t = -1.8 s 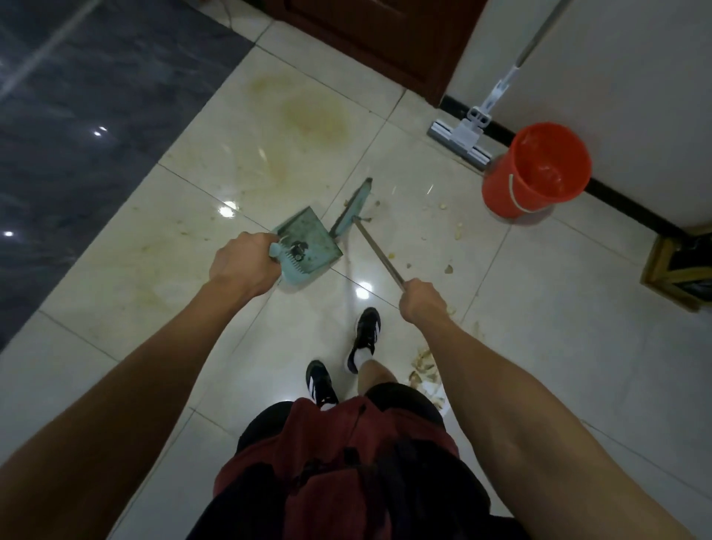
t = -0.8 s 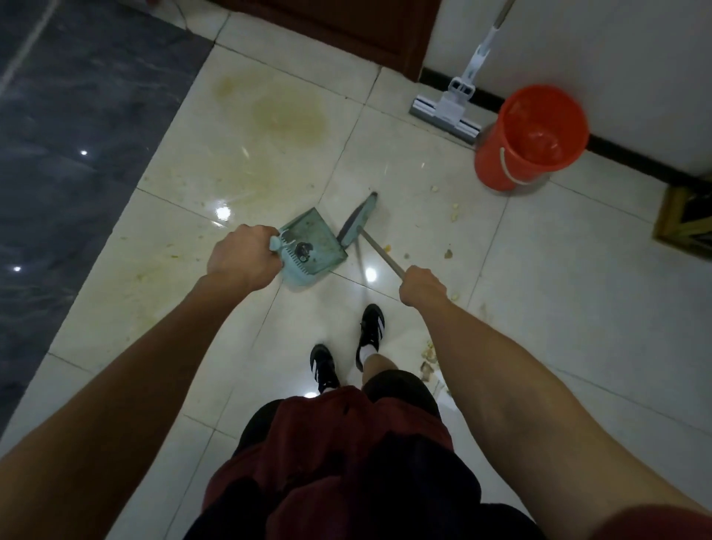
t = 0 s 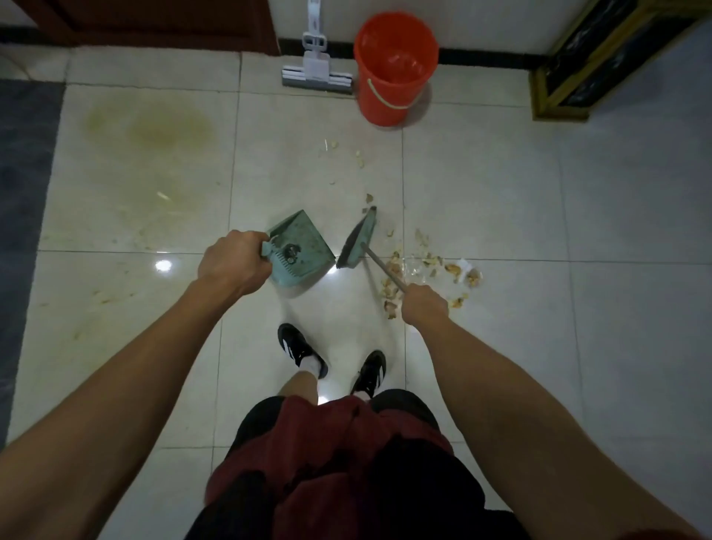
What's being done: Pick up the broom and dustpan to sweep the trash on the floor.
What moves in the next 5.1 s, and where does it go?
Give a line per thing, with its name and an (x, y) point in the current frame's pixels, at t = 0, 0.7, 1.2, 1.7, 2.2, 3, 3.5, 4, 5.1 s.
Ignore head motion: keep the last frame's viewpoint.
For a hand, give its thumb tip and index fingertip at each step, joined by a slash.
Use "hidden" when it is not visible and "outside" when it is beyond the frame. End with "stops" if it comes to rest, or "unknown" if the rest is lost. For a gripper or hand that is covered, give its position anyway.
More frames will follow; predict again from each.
green broom with metal handle: (367, 251) (408, 260) (291, 212) (252, 220) (366, 256) (341, 207) (262, 143) (236, 75) (336, 146)
green long-handled dustpan: (297, 249) (348, 283) (209, 242) (171, 226) (293, 254) (280, 237) (193, 169) (190, 92) (245, 115)
left hand: (262, 258)/(269, 258) (299, 281)/(306, 284) (165, 254)/(173, 250) (130, 242)/(142, 232) (257, 259)/(265, 255) (238, 238)/(248, 238) (153, 182)/(163, 182) (144, 94)/(150, 101) (206, 111)/(210, 112)
right hand: (413, 305)/(412, 298) (448, 323)/(442, 315) (345, 268)/(345, 263) (308, 264)/(309, 261) (415, 314)/(414, 308) (395, 276)/(394, 270) (328, 205)/(329, 200) (300, 124)/(300, 125) (363, 199)/(367, 197)

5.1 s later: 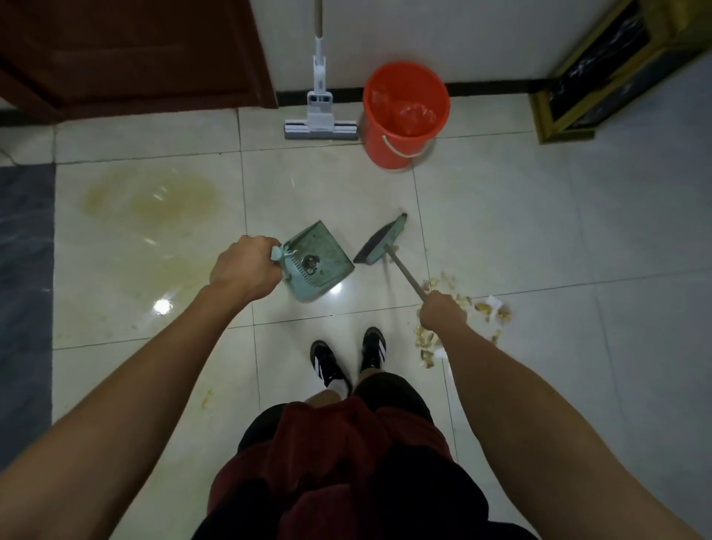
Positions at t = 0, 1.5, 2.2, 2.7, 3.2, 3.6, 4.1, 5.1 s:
green broom with metal handle: (392, 254) (488, 253) (456, 184) (505, 253) (539, 341) (591, 313) (597, 297) (550, 327)
green long-handled dustpan: (314, 262) (437, 277) (418, 177) (470, 223) (517, 292) (552, 283) (587, 210) (535, 238)
left hand: (273, 265)/(278, 267) (406, 262)/(414, 259) (390, 170)/(395, 172) (442, 207)/(445, 210) (499, 268)/(499, 268) (537, 251)/(536, 253) (567, 182)/(567, 186) (539, 204)/(540, 215)
right hand: (431, 312)/(431, 304) (510, 338)/(509, 336) (471, 250)/(472, 252) (509, 323)/(506, 324) (525, 407)/(524, 406) (555, 385)/(551, 379) (556, 324)/(547, 327) (475, 339)/(474, 341)

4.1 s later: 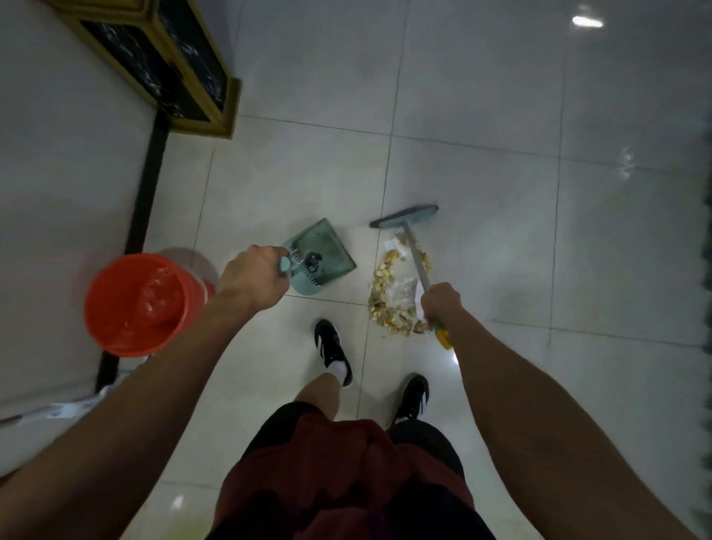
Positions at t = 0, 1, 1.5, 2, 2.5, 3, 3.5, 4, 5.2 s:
green broom with metal handle: (412, 242) (432, 333) (450, 341) (448, 353) (386, 347) (337, 338) (325, 340) (323, 307) (303, 270)
green long-handled dustpan: (317, 257) (333, 336) (334, 323) (335, 312) (326, 309) (306, 313) (284, 315) (243, 317) (228, 272)
pile of food scraps and paper trash: (399, 289) (399, 289) (399, 289) (399, 289) (379, 302) (343, 299) (327, 288) (301, 288) (288, 270)
left hand: (279, 275)/(284, 272) (296, 329)/(309, 320) (295, 316)/(309, 311) (298, 308)/(310, 301) (289, 308)/(304, 304) (272, 317)/(285, 312) (253, 306)/(258, 303) (209, 306)/(214, 297) (191, 262)/(204, 257)
right hand: (428, 300)/(429, 300) (425, 421)/(426, 413) (426, 419)/(430, 414) (429, 416)/(431, 413) (368, 415)/(373, 407) (323, 411)/(328, 405) (327, 424)/(333, 408) (319, 391)/(341, 369) (303, 334)/(304, 331)

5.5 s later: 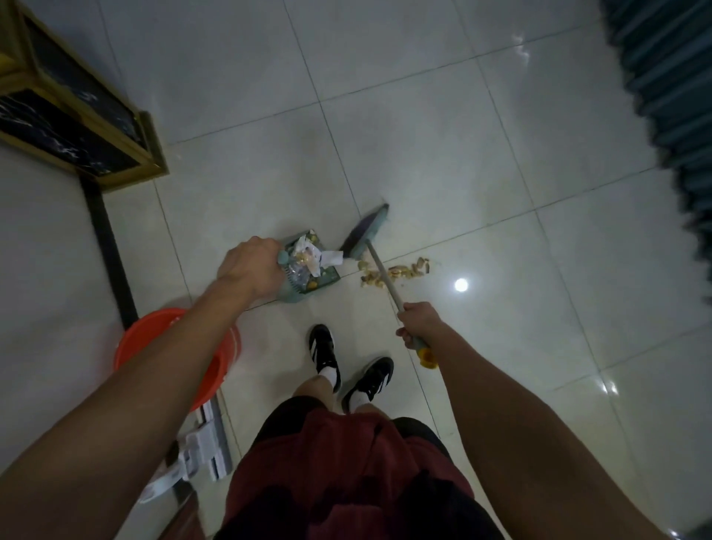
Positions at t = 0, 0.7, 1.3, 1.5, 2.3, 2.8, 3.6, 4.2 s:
green broom with metal handle: (377, 259) (456, 287) (473, 319) (450, 319) (356, 332) (355, 316) (431, 245) (392, 173)
green long-handled dustpan: (306, 267) (374, 312) (363, 321) (357, 317) (324, 318) (302, 314) (373, 253) (325, 198)
pile of food scraps and paper trash: (310, 261) (376, 297) (369, 304) (362, 303) (330, 306) (307, 298) (371, 239) (324, 189)
left hand: (279, 273)/(280, 263) (342, 309)/(346, 300) (325, 321)/(334, 319) (320, 319)/(328, 314) (295, 326)/(299, 320) (259, 323)/(265, 323) (311, 274)/(318, 273) (285, 240)/(289, 239)
right hand: (405, 318)/(400, 319) (478, 358)/(466, 355) (480, 378)/(483, 375) (455, 383)/(460, 378) (377, 405)/(376, 400) (398, 406)/(403, 382) (475, 328)/(472, 321) (457, 232)/(452, 221)

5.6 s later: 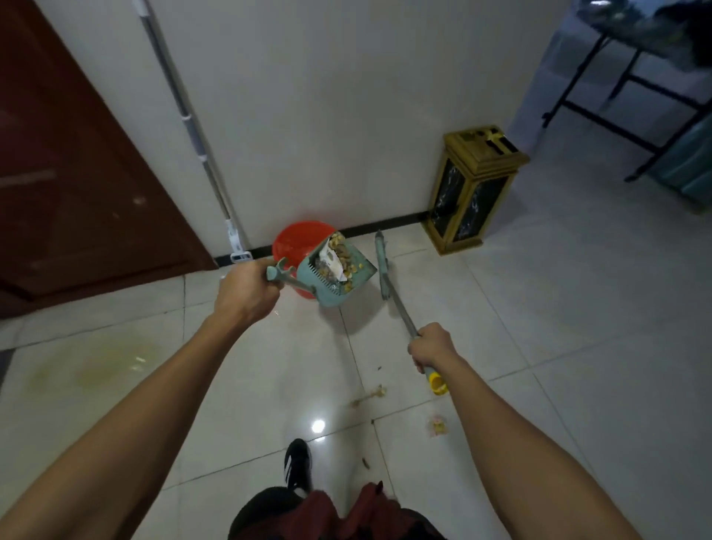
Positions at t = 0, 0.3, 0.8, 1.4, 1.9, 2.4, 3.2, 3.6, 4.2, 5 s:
green broom with metal handle: (396, 298) (362, 278) (340, 258) (347, 264) (331, 267) (326, 257) (317, 260) (316, 260) (332, 272) (349, 366)
green long-handled dustpan: (334, 271) (282, 241) (253, 210) (261, 206) (270, 213) (266, 210) (257, 222) (252, 214) (256, 221) (275, 336)
pile of food scraps and paper trash: (336, 262) (283, 231) (260, 202) (275, 219) (275, 229) (271, 235) hidden hidden hidden hidden
left hand: (279, 281)/(281, 280) (223, 254)/(229, 250) (232, 233)/(239, 224) (250, 230)/(257, 228) (255, 254)/(260, 252) (263, 262)/(268, 256) (263, 263)/(270, 257) (259, 268)/(265, 262) (238, 242)/(245, 238) (219, 383)/(228, 376)
right hand: (418, 351)/(417, 349) (385, 328)/(385, 330) (358, 306)/(355, 306) (358, 309)/(367, 299) (346, 317)/(352, 307) (342, 315)/(347, 301) (330, 324)/(340, 306) (328, 322)/(338, 305) (340, 334)/(342, 325) (358, 422)/(357, 418)

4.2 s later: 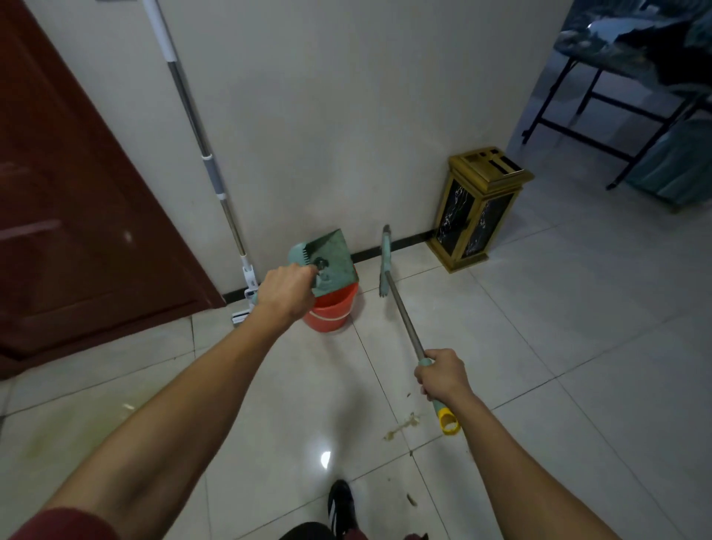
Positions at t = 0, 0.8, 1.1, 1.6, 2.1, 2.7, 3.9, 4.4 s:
green broom with metal handle: (402, 310) (431, 408) (426, 424) (418, 404) (414, 456) (419, 496) outside outside
green long-handled dustpan: (324, 264) (367, 387) (355, 414) (353, 430) (342, 444) (355, 501) outside outside
left hand: (307, 287)/(312, 282) (318, 448)/(324, 438) (308, 469)/(313, 461) (303, 468)/(307, 461) (291, 479)/(295, 474) (303, 532)/(307, 526) outside outside
right hand: (423, 375)/(418, 364) (453, 469)/(450, 465) (450, 483)/(448, 487) (431, 458)/(428, 460) outside outside outside outside

